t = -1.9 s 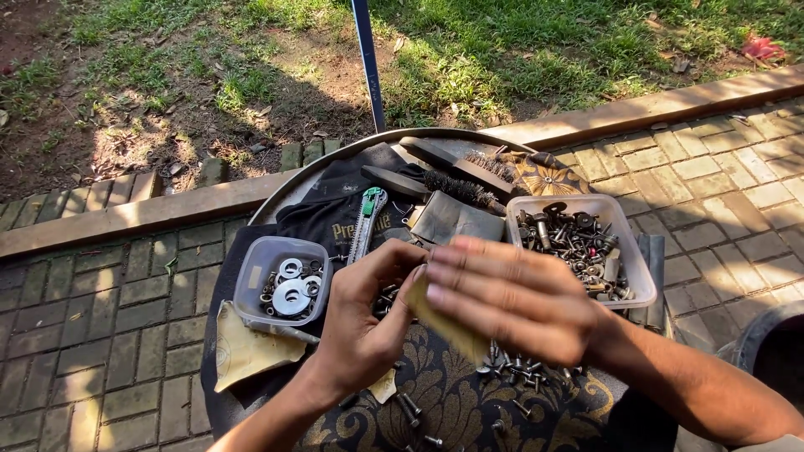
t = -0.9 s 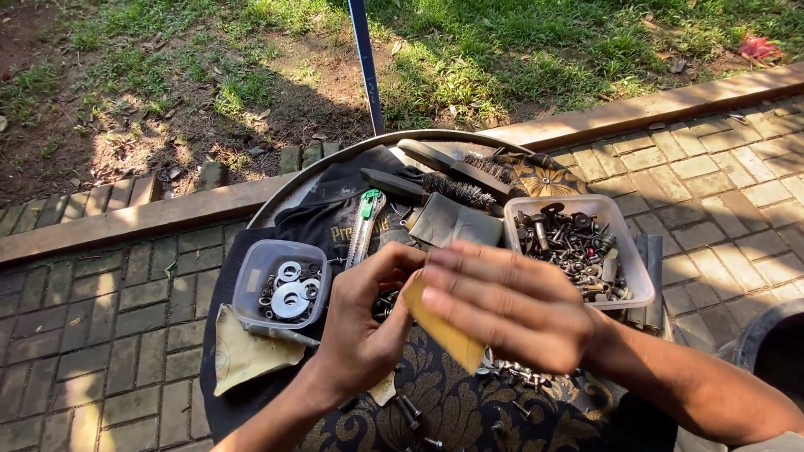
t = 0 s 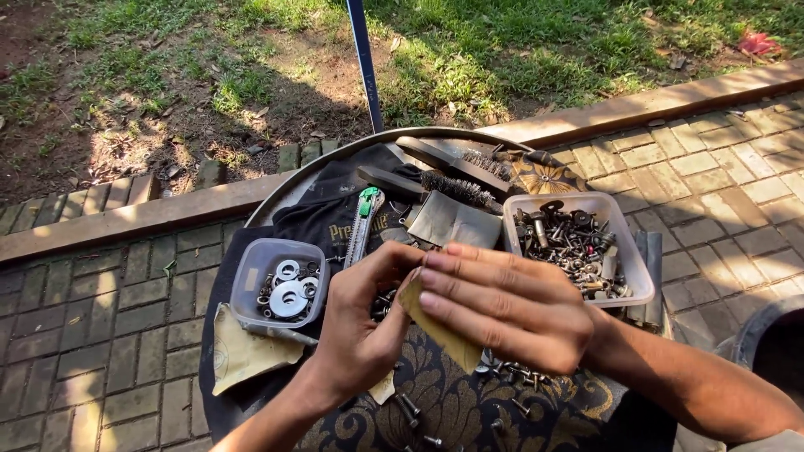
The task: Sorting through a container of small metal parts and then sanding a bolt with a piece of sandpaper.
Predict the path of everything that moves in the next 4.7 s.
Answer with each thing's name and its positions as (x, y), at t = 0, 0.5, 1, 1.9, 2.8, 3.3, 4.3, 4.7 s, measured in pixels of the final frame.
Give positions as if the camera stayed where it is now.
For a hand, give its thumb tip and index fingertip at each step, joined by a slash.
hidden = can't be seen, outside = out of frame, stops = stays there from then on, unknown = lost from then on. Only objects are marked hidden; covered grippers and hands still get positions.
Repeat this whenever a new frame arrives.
folded yellow sandpaper: (443, 330) (444, 331) (446, 306) (449, 288) (447, 315) (450, 300) (445, 330) (467, 263)
right hand: (450, 319)/(422, 299) (443, 323)/(424, 301) (443, 296)/(431, 269) (469, 295)/(433, 260) (439, 303)/(434, 282) (454, 297)/(432, 275) (447, 333)/(428, 299) (472, 261)/(444, 233)

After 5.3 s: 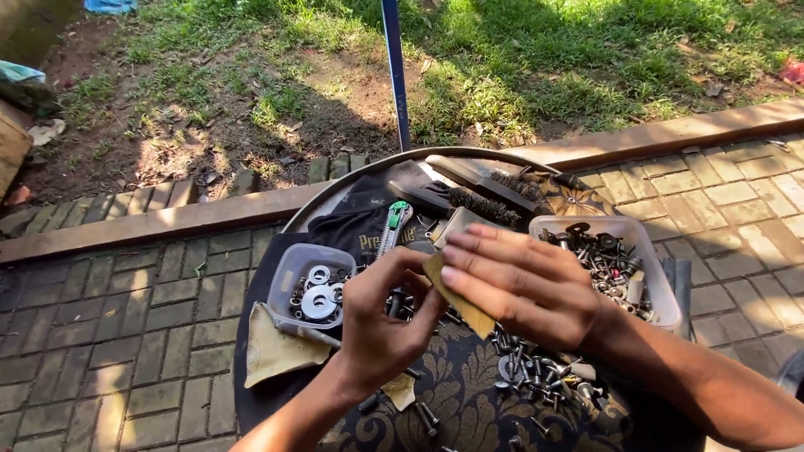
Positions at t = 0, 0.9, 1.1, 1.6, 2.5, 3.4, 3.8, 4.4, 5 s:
folded yellow sandpaper: (461, 299) (458, 315) (464, 293) (465, 287) (456, 317) (452, 326) (465, 282) (459, 323) (459, 347)
left hand: (452, 283)/(442, 274) (447, 284)/(442, 271) (451, 280)/(445, 269) (444, 277)/(446, 276) (442, 281)/(440, 267) (434, 281)/(436, 269) (450, 279)/(438, 267) (445, 283)/(447, 268) (448, 290)/(447, 271)
right hand: (474, 301)/(445, 276) (458, 316)/(440, 289) (468, 295)/(449, 264) (483, 293)/(448, 262) (442, 302)/(440, 284) (463, 323)/(433, 302) (466, 285)/(451, 257) (458, 323)/(440, 293) (455, 342)/(438, 322)

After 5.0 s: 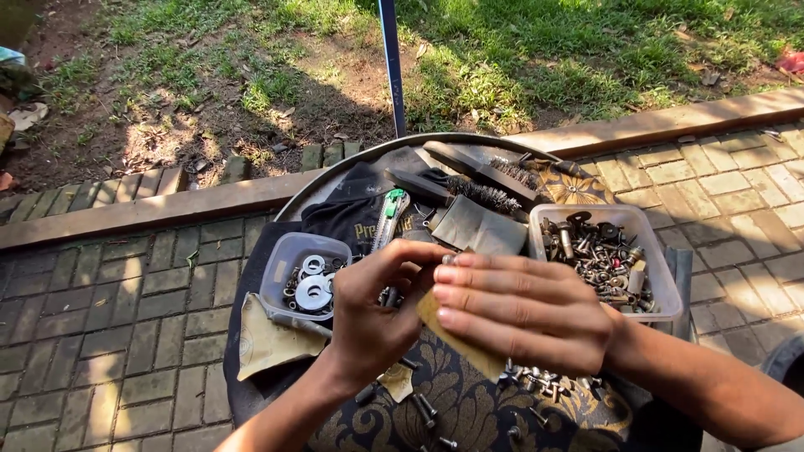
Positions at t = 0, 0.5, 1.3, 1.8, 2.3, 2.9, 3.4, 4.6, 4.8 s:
folded yellow sandpaper: (462, 342) (464, 330) (460, 311) (469, 285) (469, 281) (467, 297) (468, 286) (467, 330) (470, 303)
left hand: (450, 281)/(449, 261) (429, 284)/(449, 258) (446, 272)/(446, 256) (449, 273)/(449, 261) (444, 266)/(451, 262) (439, 270)/(451, 256) (442, 264)/(453, 259) (429, 283)/(450, 268) (442, 272)/(447, 263)
right hand: (458, 336)/(441, 315) (453, 330)/(441, 303) (455, 305)/(449, 282) (462, 286)/(456, 258) (493, 285)/(454, 256) (467, 295)/(452, 267) (489, 282)/(453, 257) (459, 331)/(451, 302) (465, 304)/(458, 279)

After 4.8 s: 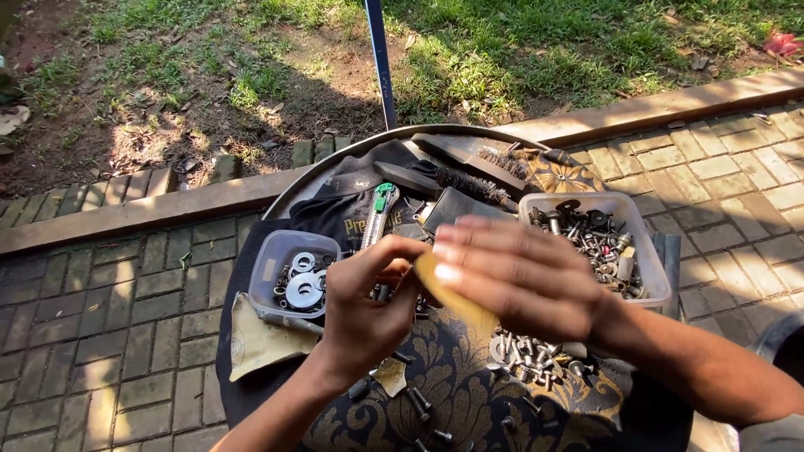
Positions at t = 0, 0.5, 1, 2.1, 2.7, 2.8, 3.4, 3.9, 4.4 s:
folded yellow sandpaper: (456, 299) (456, 285) (458, 291) (456, 285) (453, 288) (449, 318) (450, 325) (453, 296) (453, 282)
right hand: (452, 300)/(443, 275) (476, 293)/(442, 259) (460, 292)/(439, 263) (446, 288)/(445, 261) (469, 297)/(434, 268) (449, 312)/(431, 289) (444, 316)/(424, 297) (448, 290)/(437, 265) (456, 280)/(435, 256)

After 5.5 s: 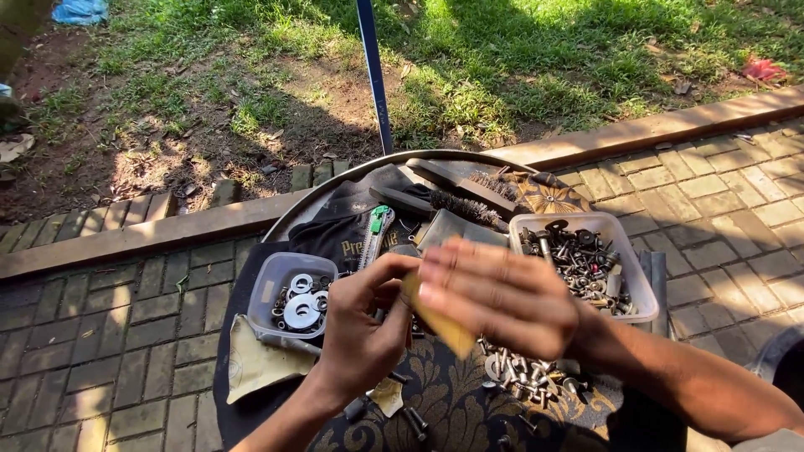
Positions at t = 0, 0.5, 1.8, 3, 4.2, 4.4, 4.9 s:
folded yellow sandpaper: (441, 321) (436, 339) (446, 292) (441, 313) (436, 338) (441, 308) (445, 291)
left hand: (424, 286)/(435, 280) (421, 292)/(440, 286) (425, 280)/(432, 288) (422, 284)/(434, 281) (401, 301)/(422, 279) (424, 286)/(424, 275) (427, 283)/(428, 275)
right hand: (437, 314)/(426, 289) (441, 330)/(415, 315) (476, 302)/(431, 269) (434, 306)/(426, 280) (445, 334)/(417, 317) (435, 302)/(427, 278) (477, 300)/(428, 268)

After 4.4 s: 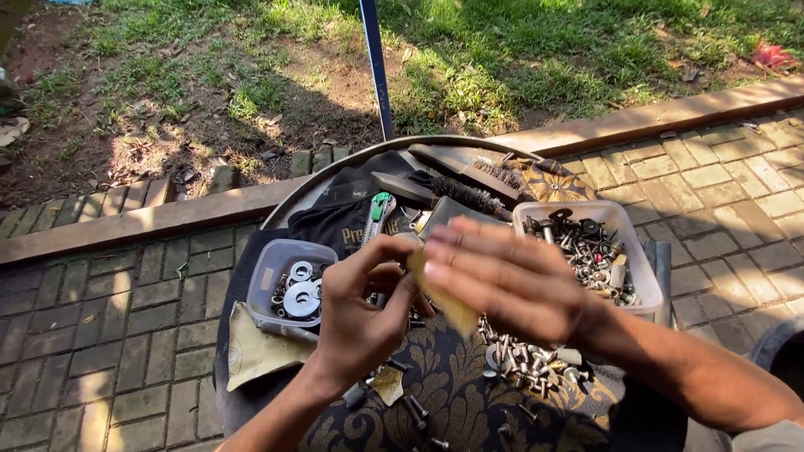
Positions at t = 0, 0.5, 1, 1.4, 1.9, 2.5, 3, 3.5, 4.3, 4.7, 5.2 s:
folded yellow sandpaper: (445, 298) (449, 281) (448, 294) (442, 319) (453, 297) (443, 333) (444, 316) (450, 314) (451, 310) (444, 329) (439, 339)
right hand: (438, 292)/(430, 267) (482, 290)/(432, 257) (445, 295)/(433, 268) (439, 319)/(426, 291) (441, 299)/(436, 268) (437, 332)/(421, 304) (441, 306)/(429, 288) (441, 305)/(431, 280) (448, 298)/(431, 278) (433, 329)/(421, 305) (446, 338)/(416, 315)

